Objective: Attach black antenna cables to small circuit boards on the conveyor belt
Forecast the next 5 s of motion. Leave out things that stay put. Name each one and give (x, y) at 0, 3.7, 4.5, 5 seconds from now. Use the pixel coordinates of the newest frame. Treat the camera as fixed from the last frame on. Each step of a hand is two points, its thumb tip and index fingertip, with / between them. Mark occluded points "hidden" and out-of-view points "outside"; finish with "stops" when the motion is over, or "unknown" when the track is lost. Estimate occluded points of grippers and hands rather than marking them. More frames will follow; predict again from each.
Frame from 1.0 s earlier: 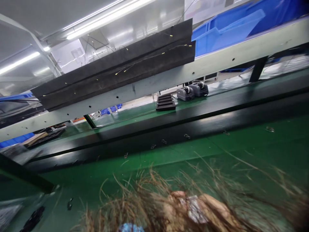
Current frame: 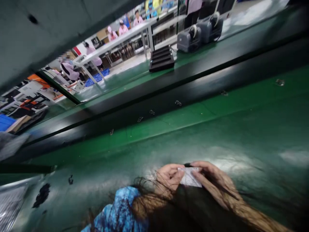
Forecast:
black tweezers: hidden hidden (231, 165) (241, 208)
white sticker sheet: (190, 177) hidden hidden (208, 204)

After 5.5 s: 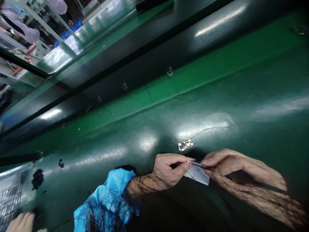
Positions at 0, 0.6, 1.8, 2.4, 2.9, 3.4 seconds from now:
black tweezers: (244, 179) (246, 178) (231, 151) (229, 152) stops
white sticker sheet: (198, 173) (199, 174) (199, 180) (198, 177) (198, 177) (201, 180)
small circuit board with antenna cable: (185, 145) (185, 145) (185, 143) (184, 138) (184, 136) (183, 135)
left hand: (191, 164)/(197, 162) (195, 166)/(198, 163) (184, 172)/(183, 174) (186, 166)/(185, 172) (185, 166)/(183, 171) (189, 171)/(185, 174)
right hand: (206, 168)/(215, 180) (208, 166)/(221, 179) (193, 147)/(202, 152) (194, 148)/(202, 154) (194, 147)/(202, 154) (194, 148)/(201, 156)

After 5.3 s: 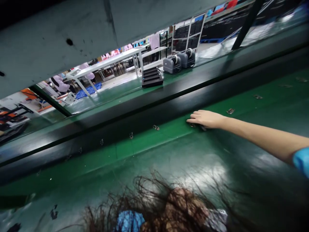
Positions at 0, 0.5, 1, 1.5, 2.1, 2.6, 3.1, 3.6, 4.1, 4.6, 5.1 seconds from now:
black tweezers: hidden hidden hidden (243, 207) (236, 205) (238, 208) (237, 207) (241, 211) (242, 215) (253, 218) (250, 212)
white sticker sheet: hidden hidden (214, 217) (208, 203) (208, 194) (211, 201) (209, 202) (209, 203) (209, 204) (222, 211) (219, 213)
small circuit board with antenna cable: (193, 124) (176, 118) (183, 140) (196, 181) stops
right hand: (187, 124)/(187, 121) (177, 123)/(174, 117) unknown

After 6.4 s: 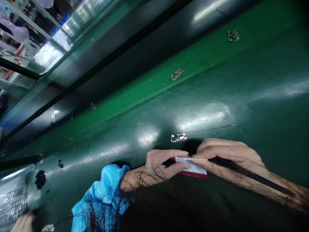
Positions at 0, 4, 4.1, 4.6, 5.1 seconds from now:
black tweezers: (239, 169) (238, 169) (235, 168) (224, 169) (223, 169)
white sticker sheet: (192, 166) (181, 163) stops
left hand: (195, 164)/(191, 161) (187, 158)/(190, 159) (187, 158)/(189, 160) (188, 158)/(189, 161) (186, 157)/(191, 161)
right hand: (192, 157)/(193, 166) (207, 169)/(214, 173) (205, 165)/(214, 173) (211, 162)/(210, 176) (201, 163)/(211, 179)

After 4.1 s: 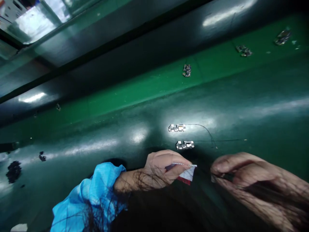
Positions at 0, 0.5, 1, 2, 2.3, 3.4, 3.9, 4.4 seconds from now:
black tweezers: (253, 188) (250, 191) (249, 191) (248, 182) (251, 173) (248, 170) (252, 164) (258, 159)
white sticker sheet: (186, 172) (186, 173) (186, 173) (186, 173) (186, 173) (186, 173) (157, 134) (129, 110)
left hand: (193, 168)/(194, 169) (196, 168)/(195, 171) (191, 166)/(195, 171) (195, 168)/(194, 171) (195, 168)/(194, 171) (192, 170)/(195, 175) (162, 126)/(160, 129) (128, 97)/(121, 93)
right hand: (216, 178)/(227, 190) (234, 182)/(227, 195) (223, 182)/(228, 199) (218, 173)/(229, 191) (207, 166)/(228, 176) (203, 169)/(226, 176) unknown

